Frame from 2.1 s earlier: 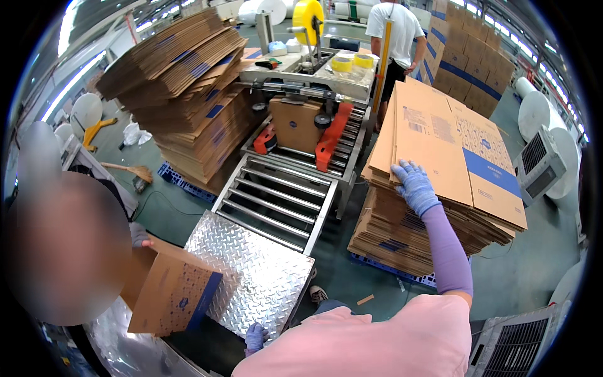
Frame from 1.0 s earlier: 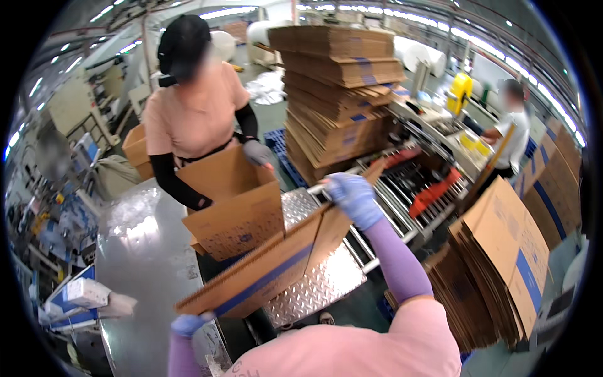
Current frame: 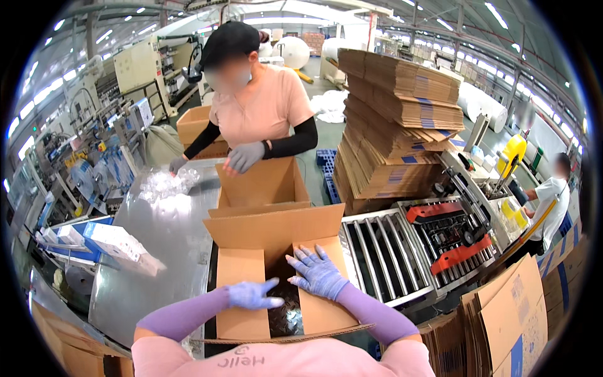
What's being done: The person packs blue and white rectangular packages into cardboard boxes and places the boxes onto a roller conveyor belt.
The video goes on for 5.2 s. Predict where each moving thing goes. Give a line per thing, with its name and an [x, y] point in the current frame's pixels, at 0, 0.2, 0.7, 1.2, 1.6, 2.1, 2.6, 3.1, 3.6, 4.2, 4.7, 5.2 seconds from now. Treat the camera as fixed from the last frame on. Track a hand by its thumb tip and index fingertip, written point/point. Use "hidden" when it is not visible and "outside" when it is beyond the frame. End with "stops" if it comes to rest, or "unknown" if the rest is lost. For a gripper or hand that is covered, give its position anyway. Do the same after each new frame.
brown cardboard box with blue stripe: [281, 278] [282, 272] [289, 276] [296, 279] [264, 279] [266, 277] [297, 275] [255, 276] stops
left hand: [278, 303]/[272, 280] [226, 347]/[254, 322] [249, 285]/[225, 262] [240, 277]/[225, 257] [196, 281]/[194, 267] [203, 277]/[204, 269] [234, 268]/[246, 266] [207, 271]/[210, 262] [207, 268]/[211, 254] [207, 268]/[206, 259] stops
right hand: [295, 278]/[295, 253] [306, 269]/[310, 248] [323, 234]/[332, 212] [381, 240]/[371, 238] [356, 273]/[353, 280] [358, 290]/[358, 292] [311, 270]/[306, 271] [243, 257]/[243, 252] [254, 236]/[253, 218] [249, 238]/[250, 224] stops

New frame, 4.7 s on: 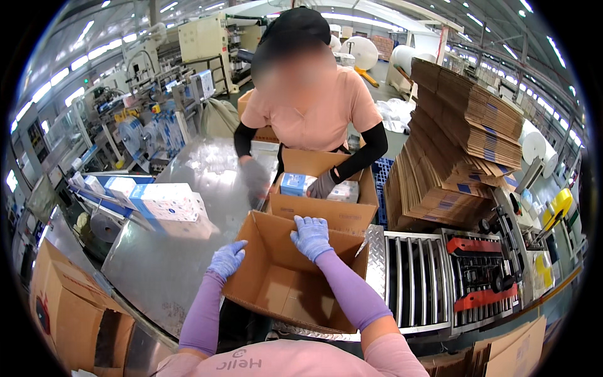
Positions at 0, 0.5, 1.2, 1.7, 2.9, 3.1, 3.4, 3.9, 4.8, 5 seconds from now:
brown cardboard box with blue stripe: [295, 271] [295, 272] [295, 271] [296, 272] [306, 270] [296, 254] [295, 254] [294, 263] [292, 269] [292, 269]
blue and white tissue package: hidden hidden hidden [138, 205] [138, 205] [138, 205] [138, 205] [214, 209] [222, 198] [225, 201]
blue and white tissue package: hidden hidden hidden [95, 188] [95, 188] [95, 188] [95, 188] [95, 188] [155, 192] [160, 202]
left hand: [243, 252]/[244, 241] [244, 252]/[244, 242] [244, 251]/[245, 242] [245, 251]/[246, 242] [246, 256]/[248, 237] [242, 258]/[245, 238] [243, 258]/[248, 237] [243, 261]/[247, 240] [193, 187]/[187, 175] [172, 204]/[163, 188]
right hand: [294, 233]/[298, 219] [294, 233]/[298, 219] [294, 233]/[298, 219] [295, 233]/[299, 218] [249, 214]/[257, 206] [190, 202]/[190, 185] [196, 198]/[199, 196] [267, 208]/[257, 180] [257, 216]/[250, 185] [255, 216]/[246, 184]

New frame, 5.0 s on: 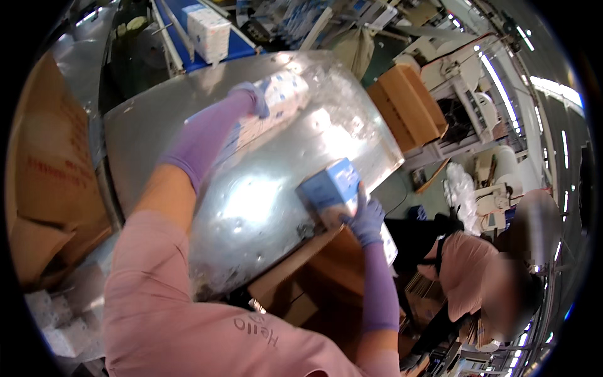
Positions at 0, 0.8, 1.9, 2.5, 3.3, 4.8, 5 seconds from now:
blue and white tissue package: [347, 205] [468, 277] [295, 307] [281, 312] [301, 341] stops
blue and white tissue package: [256, 111] [318, 347] hidden hidden [284, 339] stops
blue and white tissue package: [207, 33] [207, 33] [236, 73] [220, 155] [232, 176] stops
left hand: [262, 116]/[265, 83] [299, 328]/[331, 332] [274, 92]/[276, 80] [236, 137]/[235, 100] [255, 151]/[238, 116] [254, 155]/[239, 122] [255, 155]/[240, 122]
right hand: [339, 217]/[362, 182] [471, 290]/[493, 262] [279, 296]/[291, 277] [275, 297]/[295, 268] [274, 294]/[295, 265] [273, 288]/[292, 264] unknown

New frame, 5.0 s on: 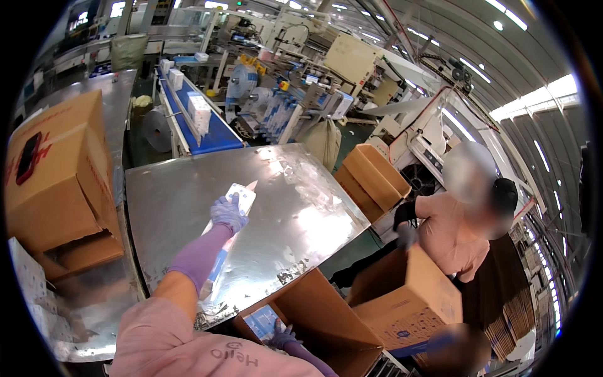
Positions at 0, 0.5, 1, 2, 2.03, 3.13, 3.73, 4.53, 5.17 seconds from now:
blue and white tissue package: [226, 231] [223, 246] [214, 276] [256, 220] [267, 220] [280, 342] stops
blue and white tissue package: [199, 111] [199, 111] [199, 111] [336, 178] [359, 189] hidden hidden hidden [296, 322]
blue and white tissue package: [176, 78] [176, 78] [176, 78] [176, 78] [176, 78] [176, 78] [231, 152] [246, 219] [246, 230]
blue and white tissue package: hidden hidden hidden [191, 89] [191, 89] [191, 89] [191, 89] [217, 136] [220, 228]
left hand: [244, 217]/[233, 193] [241, 244]/[245, 214] [235, 281]/[244, 250] [225, 240]/[225, 190] [229, 236]/[228, 182] [319, 332]/[326, 322] [266, 180]/[267, 176] [259, 156]/[253, 146] [225, 227]/[230, 227]

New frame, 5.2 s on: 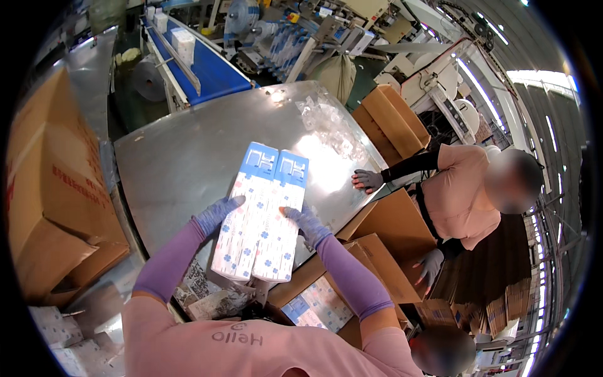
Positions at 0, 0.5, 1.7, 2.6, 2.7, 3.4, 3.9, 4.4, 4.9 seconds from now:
brown cardboard box with blue stripe: [334, 292] [334, 292] [334, 292] [334, 292] [334, 292] [334, 292] [334, 292] [338, 329] [348, 339]
blue and white tissue package: [282, 217] [497, 327] [342, 287] [348, 298] [348, 298] [348, 298] [348, 298] [348, 298] hidden
blue and white tissue package: [245, 212] [365, 224] [331, 310] [331, 310] [331, 310] [331, 310] [331, 310] [331, 310] hidden
small clear plastic piece: hidden hidden hidden [91, 257] [90, 253] [191, 257] hidden hidden hidden
left hand: [249, 203]/[251, 196] [333, 308]/[343, 267] [66, 236]/[68, 227] [91, 257]/[80, 253] [88, 259]/[81, 258] [196, 265]/[193, 258] [340, 345]/[344, 339] [348, 294]/[355, 265] [313, 364]/[318, 346]
right hand: [285, 210]/[290, 198] [423, 303]/[437, 264] [350, 271]/[352, 267] [363, 318]/[370, 313] [366, 325]/[367, 320] [332, 346]/[338, 332] [325, 369]/[328, 356] [376, 368]/[383, 356] [351, 346]/[359, 339]

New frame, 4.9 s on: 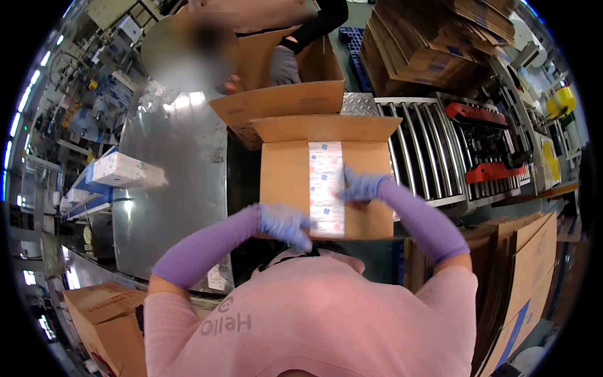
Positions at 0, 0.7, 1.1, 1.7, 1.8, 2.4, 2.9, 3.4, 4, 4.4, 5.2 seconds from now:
brown cardboard box with blue stripe: [327, 184] [322, 193] [380, 168] [480, 124] [484, 120] [509, 136] [509, 136] hidden hidden hidden hidden
brown cardboard box with blue stripe: [523, 287] [523, 287] [523, 287] [523, 287] [523, 287] [523, 287] [528, 289] [522, 232] [346, 176] [347, 172] [324, 163]
left hand: [307, 246]/[308, 219] [278, 190]/[273, 186] [322, 187]/[326, 190] [434, 127]/[423, 124] [444, 118]/[432, 115] [358, 208]/[356, 210] [314, 198]/[314, 198] [349, 197]/[360, 179] [253, 203]/[259, 186] [273, 184]/[261, 170] [266, 219]/[261, 174]
right hand: [335, 188]/[345, 170] [353, 200]/[359, 180] [382, 164]/[392, 147] [458, 117]/[469, 115] [465, 113]/[475, 112] [458, 143]/[452, 138] [524, 271]/[533, 259] [360, 249]/[353, 231] [448, 115]/[460, 101] [463, 164]/[472, 134] [349, 159]/[346, 141]

